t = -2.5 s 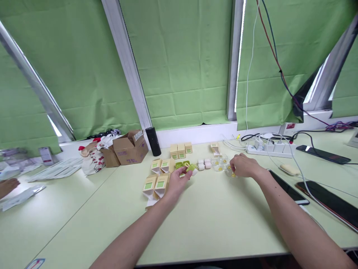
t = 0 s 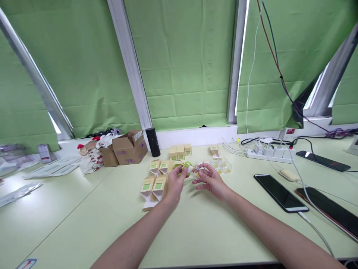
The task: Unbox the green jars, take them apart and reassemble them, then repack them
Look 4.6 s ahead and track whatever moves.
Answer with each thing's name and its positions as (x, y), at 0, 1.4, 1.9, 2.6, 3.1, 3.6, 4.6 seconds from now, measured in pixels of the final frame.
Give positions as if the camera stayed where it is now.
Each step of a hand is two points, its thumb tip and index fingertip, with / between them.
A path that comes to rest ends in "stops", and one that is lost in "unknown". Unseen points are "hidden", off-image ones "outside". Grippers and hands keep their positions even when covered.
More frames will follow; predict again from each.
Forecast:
green jar lid with inner pot: (187, 169) (190, 170) (192, 172) (193, 174) (193, 172) (196, 170) (198, 167)
left hand: (188, 167)/(188, 168) (193, 170)/(192, 169) (195, 173)/(194, 170) (195, 176)/(193, 170) (195, 175)/(192, 168) (197, 176)/(192, 167) (193, 173)/(191, 166)
right hand: (199, 172)/(200, 169) (198, 176)/(199, 170) (197, 179)/(197, 169) (194, 181)/(196, 170) (195, 181)/(197, 169) (198, 176)/(199, 166) (203, 171)/(201, 164)

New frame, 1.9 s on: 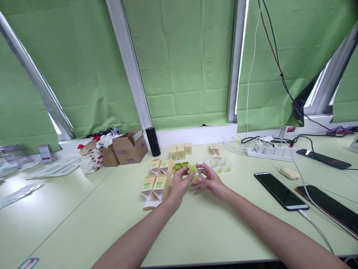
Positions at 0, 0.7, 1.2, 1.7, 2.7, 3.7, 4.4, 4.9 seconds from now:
green jar lid with inner pot: (192, 171) (193, 173) (193, 171) (196, 170) (198, 167) (196, 169) (195, 172) (201, 183)
clear plastic jar base: (196, 178) (195, 179) (194, 177) (196, 175) (199, 170) (197, 173) (197, 174) (201, 189)
left hand: (195, 172)/(194, 169) (196, 175)/(193, 169) (196, 174)/(193, 167) (197, 175)/(192, 166) (193, 173)/(191, 165) (196, 173)/(190, 165) (199, 177)/(195, 168) (203, 191)/(202, 181)
right hand: (197, 178)/(197, 168) (195, 181)/(196, 170) (195, 180)/(197, 168) (198, 175)/(199, 165) (203, 170)/(201, 163) (198, 176)/(202, 161) (204, 168)/(202, 164) (216, 154)/(215, 152)

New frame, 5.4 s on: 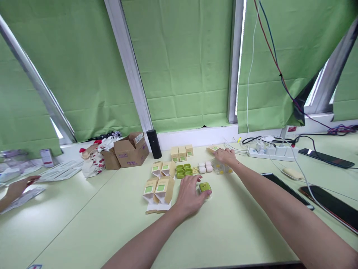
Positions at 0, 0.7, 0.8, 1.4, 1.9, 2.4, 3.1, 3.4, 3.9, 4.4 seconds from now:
small tan carton with green label: (213, 150) (195, 148) (189, 154) (192, 159) (204, 178) (202, 178) (194, 163) (195, 166) (199, 166) (199, 168)
left hand: (209, 191)/(203, 180) (196, 163)/(194, 159) (194, 160)/(195, 159) (191, 165)/(187, 161) (192, 178)/(197, 171) (198, 182)/(196, 172) (191, 169)/(186, 159) (191, 167)/(186, 161) (194, 173)/(188, 162) (198, 176)/(194, 165)
right hand: (215, 151)/(218, 153) (203, 161)/(204, 149) (201, 168)/(200, 154) (211, 172)/(206, 165) (213, 170)/(209, 163) (212, 171)/(208, 163) (209, 174)/(205, 164) (208, 177)/(200, 168) (208, 173)/(202, 164) (207, 174)/(201, 163)

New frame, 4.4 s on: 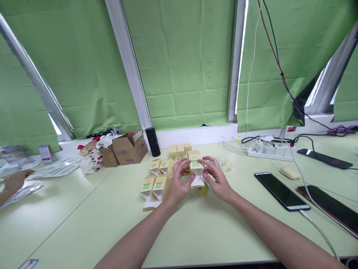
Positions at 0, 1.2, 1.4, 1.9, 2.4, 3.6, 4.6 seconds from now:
left hand: (195, 174)/(192, 163) (195, 173)/(191, 164) (196, 173)/(191, 164) (199, 185)/(194, 160) (197, 179)/(192, 161) (193, 173)/(189, 164) (196, 174)/(192, 164)

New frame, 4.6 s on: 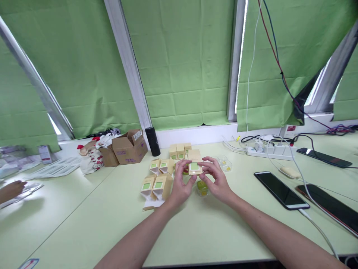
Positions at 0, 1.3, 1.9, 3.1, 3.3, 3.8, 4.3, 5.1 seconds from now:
green jar lid with inner pot: (201, 185) (201, 185) (201, 185) (205, 178) (206, 176) (207, 176) (207, 176) (211, 159)
clear plastic jar base: (202, 191) (202, 191) (202, 191) (205, 184) (206, 182) (207, 182) (206, 182) (208, 163)
small tan carton with green label: (195, 162) (195, 162) (194, 158) (191, 173) (194, 177) (194, 178) (194, 178) (197, 179)
left hand: (196, 174)/(192, 163) (195, 172)/(191, 164) (194, 172)/(189, 161) (190, 177)/(186, 166) (191, 181)/(189, 171) (188, 173)/(188, 170) (187, 171)/(189, 165) (188, 178)/(191, 167)
right hand: (201, 174)/(198, 165) (201, 173)/(198, 168) (198, 177)/(195, 166) (205, 184)/(203, 179) (207, 181)/(204, 175) (206, 180)/(203, 176) (208, 183)/(203, 175) (210, 163)/(208, 154)

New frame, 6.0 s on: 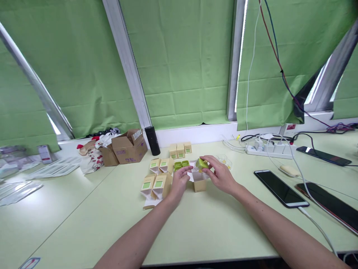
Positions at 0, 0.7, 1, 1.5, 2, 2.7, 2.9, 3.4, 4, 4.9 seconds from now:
green jar lid with inner pot: (202, 164) (200, 172) (199, 174) (198, 177) (198, 178) (199, 179) (199, 179) (199, 179) (199, 179) hidden
clear plastic jar base: (200, 168) (199, 177) (199, 178) hidden hidden hidden hidden hidden hidden hidden
left hand: (190, 179)/(194, 168) (190, 179)/(194, 168) (190, 180)/(194, 168) (190, 180)/(194, 168) (190, 180)/(195, 168) (190, 173)/(194, 169) (191, 173)/(194, 169) (199, 173)/(194, 169) stops
right hand: (205, 168)/(200, 159) (203, 177)/(200, 171) (202, 179)/(200, 173) (201, 173)/(200, 175) (200, 175)/(198, 178) (208, 167)/(205, 162) (207, 169)/(204, 163) (209, 174)/(205, 163) (207, 173)/(204, 164) (200, 173)/(202, 167)

